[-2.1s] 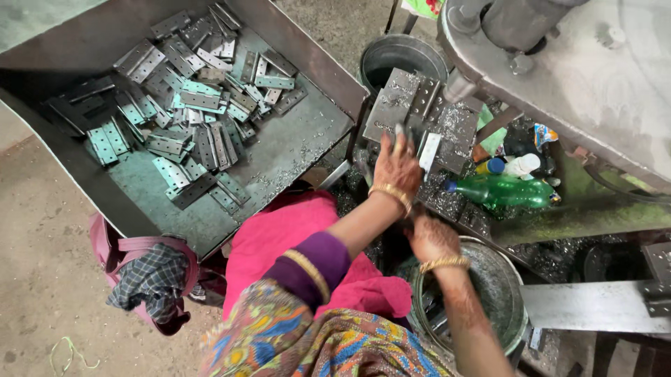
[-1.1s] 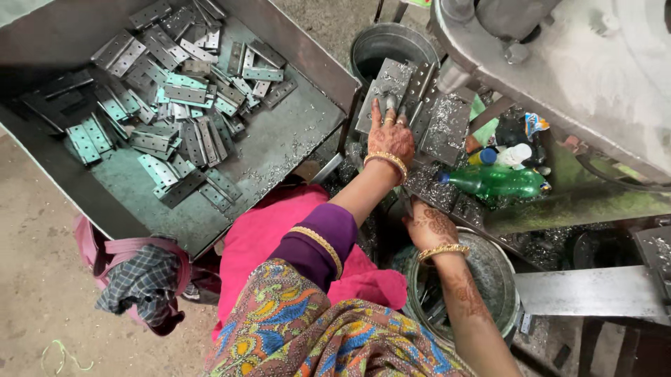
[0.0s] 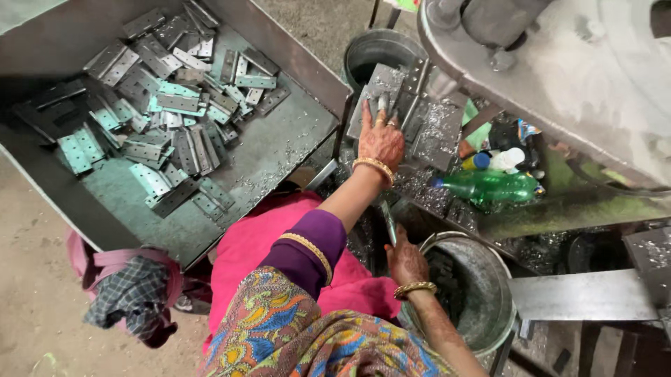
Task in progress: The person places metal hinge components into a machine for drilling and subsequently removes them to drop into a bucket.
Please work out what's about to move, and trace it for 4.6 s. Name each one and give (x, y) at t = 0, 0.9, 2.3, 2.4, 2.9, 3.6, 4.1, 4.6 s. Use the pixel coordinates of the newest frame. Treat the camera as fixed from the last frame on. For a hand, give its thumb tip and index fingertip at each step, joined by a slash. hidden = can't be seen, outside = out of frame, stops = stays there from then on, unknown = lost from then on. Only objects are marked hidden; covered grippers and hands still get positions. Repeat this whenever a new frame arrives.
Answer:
metal crank handle: (390, 224) (392, 214) (393, 211) (394, 211) (388, 231) (394, 218) (395, 223) (402, 236)
steel hinge: hidden hidden (405, 144) (403, 131) (399, 117) (401, 110) (405, 99) hidden
left hand: (401, 144)/(393, 133) (399, 131)/(399, 116) (397, 159)/(387, 150) (400, 158)/(388, 147) (399, 149)/(394, 132) (398, 135)/(393, 132) (403, 132)/(400, 118) (269, 151)/(259, 134)
right hand: (389, 243)/(400, 224) (393, 236)/(401, 218) (396, 223)/(405, 217) (395, 223)/(404, 214) (387, 249)/(398, 233) (395, 238)/(402, 226) (393, 239)/(400, 221) (398, 255)/(408, 231)

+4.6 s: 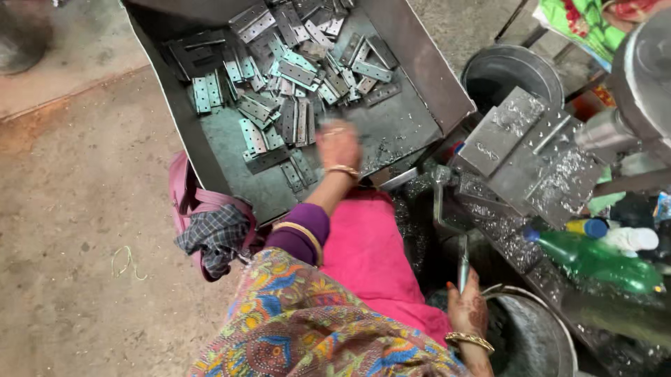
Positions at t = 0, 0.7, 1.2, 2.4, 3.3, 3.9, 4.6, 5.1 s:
metal crank handle: (463, 267) (457, 258) (459, 252) (468, 236) (461, 248) (446, 259) (461, 243) (458, 251)
steel hinge: hidden (338, 154) (349, 156) (502, 144) (511, 137) (527, 118) hidden hidden
steel hinge: hidden hidden hidden hidden hidden hidden (507, 157) (512, 143)
left hand: (352, 140)/(348, 120) (316, 152)/(309, 146) (338, 159)/(341, 142) (491, 172)/(490, 154) (499, 160)/(490, 151) (508, 149)/(510, 131) (508, 178)/(502, 172) (494, 170)/(487, 160)
right hand: (453, 284)/(472, 263) (448, 270)/(463, 258) (448, 269)/(464, 257) (459, 248)/(477, 234) (451, 266)/(465, 253) (439, 277)/(456, 261) (452, 255)/(469, 235) (449, 267)/(466, 251)

